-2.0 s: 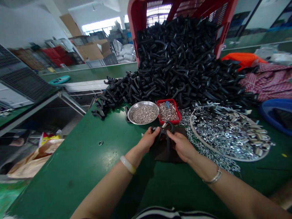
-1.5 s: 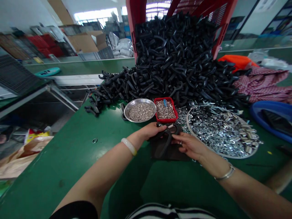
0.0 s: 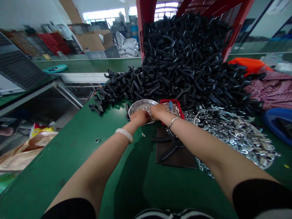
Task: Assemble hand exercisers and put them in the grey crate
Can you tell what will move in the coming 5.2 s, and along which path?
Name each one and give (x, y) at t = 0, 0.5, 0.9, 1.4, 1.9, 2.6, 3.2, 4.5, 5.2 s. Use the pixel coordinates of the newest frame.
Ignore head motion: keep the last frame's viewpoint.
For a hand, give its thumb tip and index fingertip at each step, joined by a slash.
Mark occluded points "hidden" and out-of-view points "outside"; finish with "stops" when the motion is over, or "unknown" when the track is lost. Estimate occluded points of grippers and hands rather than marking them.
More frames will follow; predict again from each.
left hand: (150, 118)/(149, 117) (149, 116)/(148, 116) (149, 115)/(147, 115) (171, 133)/(169, 132) (170, 134)/(167, 132) (174, 124)/(171, 128) (166, 131)/(168, 131) (172, 139)/(181, 130) (170, 141)/(175, 137)
right hand: (151, 114)/(151, 113) (152, 114)/(152, 115) (164, 120)/(165, 123) (186, 134)/(183, 135) (186, 137)/(183, 136) (171, 129)/(170, 127) (177, 140)/(174, 139) (182, 150)/(177, 141) (231, 152)/(232, 141)

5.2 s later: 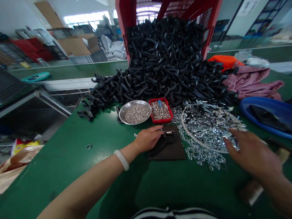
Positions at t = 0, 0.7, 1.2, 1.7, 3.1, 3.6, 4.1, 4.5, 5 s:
black hand exerciser: (163, 139) (165, 138) (165, 137) (165, 138) (159, 140) (120, 146) stops
wooden-handled hammer: (269, 170) (231, 153) (210, 143) (198, 146) hidden hidden (279, 165) stops
left hand: (159, 137)/(165, 133) (161, 148)/(166, 136) (161, 148)/(165, 136) (161, 148)/(166, 136) (154, 150)/(153, 131) (116, 129)/(112, 129) (118, 115)/(116, 109) (145, 118)/(146, 116) (173, 124)/(171, 127)

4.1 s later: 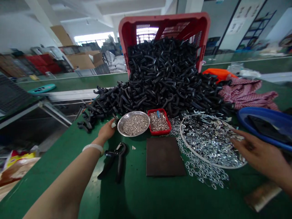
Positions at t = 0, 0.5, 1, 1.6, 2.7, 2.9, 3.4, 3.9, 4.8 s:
black plastic exerciser handle: hidden hidden (165, 143) (170, 143) (184, 145) (184, 145) (179, 143) (175, 147) (176, 154)
silver coil spring: hidden hidden hidden hidden (221, 130) (221, 133) (205, 142) (189, 144) (190, 143)
left hand: (116, 126)/(115, 119) (143, 130)/(144, 128) (171, 136)/(169, 139) (178, 147)/(174, 144) (181, 148)/(183, 148) (184, 148)/(183, 147) (180, 145)/(180, 143) (183, 139)/(180, 141) (183, 143)/(184, 145)
right hand: (234, 141)/(233, 129) (175, 113)/(175, 111) (198, 132)/(195, 128) (212, 125)/(211, 125) (223, 128)/(219, 125) (224, 132)/(220, 128) (207, 141)/(205, 137) (192, 149)/(188, 142) (197, 148)/(193, 145)

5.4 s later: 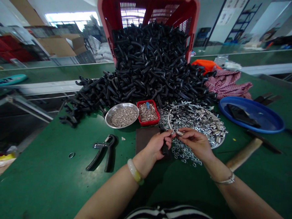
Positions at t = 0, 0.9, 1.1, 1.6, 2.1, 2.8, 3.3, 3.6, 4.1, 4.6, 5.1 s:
black plastic exerciser handle: (164, 143) (162, 135) (162, 135) (160, 137) (160, 138) (171, 140) (175, 144) (180, 145) (180, 144) (180, 140) (162, 135)
silver coil spring: (179, 133) (171, 130) (170, 129) (169, 134) (172, 132) (197, 148) (268, 121) (233, 129) (209, 140) (201, 141) (178, 133)
left hand: (172, 132)/(172, 132) (170, 137)/(168, 133) (166, 138)/(166, 134) (164, 139)/(166, 134) (167, 137)/(166, 135) (182, 146)/(180, 142) (170, 147)/(173, 146) (176, 146)/(178, 144) (177, 147)/(179, 143) (179, 142)/(181, 139) (174, 137)/(171, 134)
right hand: (182, 140)/(184, 138) (173, 129)/(173, 125) (170, 132)/(171, 126) (172, 132)/(171, 127) (173, 132)/(172, 128) (196, 142)/(191, 149) (266, 114)/(261, 117) (230, 122)/(225, 122) (205, 139)/(202, 134) (205, 141)/(201, 138) (179, 135)/(178, 130)

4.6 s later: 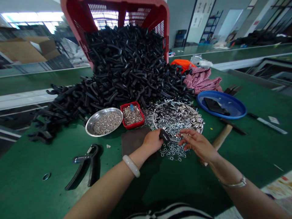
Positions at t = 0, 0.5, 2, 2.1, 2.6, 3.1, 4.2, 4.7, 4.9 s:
black plastic exerciser handle: (164, 137) (145, 136) (144, 148) (144, 149) (140, 155) (142, 144) (145, 142) (142, 144) (140, 143)
silver coil spring: (181, 135) (159, 131) (144, 132) (145, 133) (152, 138) hidden (148, 129) hidden hidden
left hand: (163, 140)/(165, 136) (155, 135)/(154, 133) (152, 139)/(152, 139) (152, 140)/(152, 140) (152, 154)/(149, 152) (143, 130)/(146, 135) (145, 127)/(148, 130) (144, 127)/(145, 132) (139, 126)/(142, 130)
right hand: (183, 134)/(181, 132) (160, 133)/(159, 128) (150, 133)/(143, 132) (151, 134)/(143, 133) (153, 138)/(150, 137) (179, 115)/(178, 115) (152, 127)/(149, 130) (149, 128)/(149, 129) (165, 106)/(165, 107)

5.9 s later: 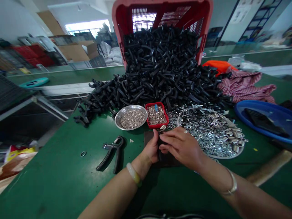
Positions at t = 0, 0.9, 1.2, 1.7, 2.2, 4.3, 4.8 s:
black plastic exerciser handle: (159, 148) (156, 145) (158, 141) (159, 143) (159, 144) (157, 141) (158, 141)
silver coil spring: (162, 128) (155, 128) (159, 127) (158, 129) (159, 131) (173, 142) (173, 142)
adjusting screw with black knob: (190, 116) (161, 139) (166, 134) (165, 135) (165, 138) (165, 144) (165, 144)
left hand: (155, 128)/(166, 138) (155, 137)/(164, 139) (165, 131)/(166, 133) (164, 131)/(162, 136) (165, 131)/(164, 138) (161, 123)/(161, 123) (166, 134)/(165, 135)
right hand: (165, 144)/(159, 137) (167, 148)/(163, 140) (169, 136)/(169, 138) (170, 133)/(170, 145) (169, 134)/(169, 147) unknown

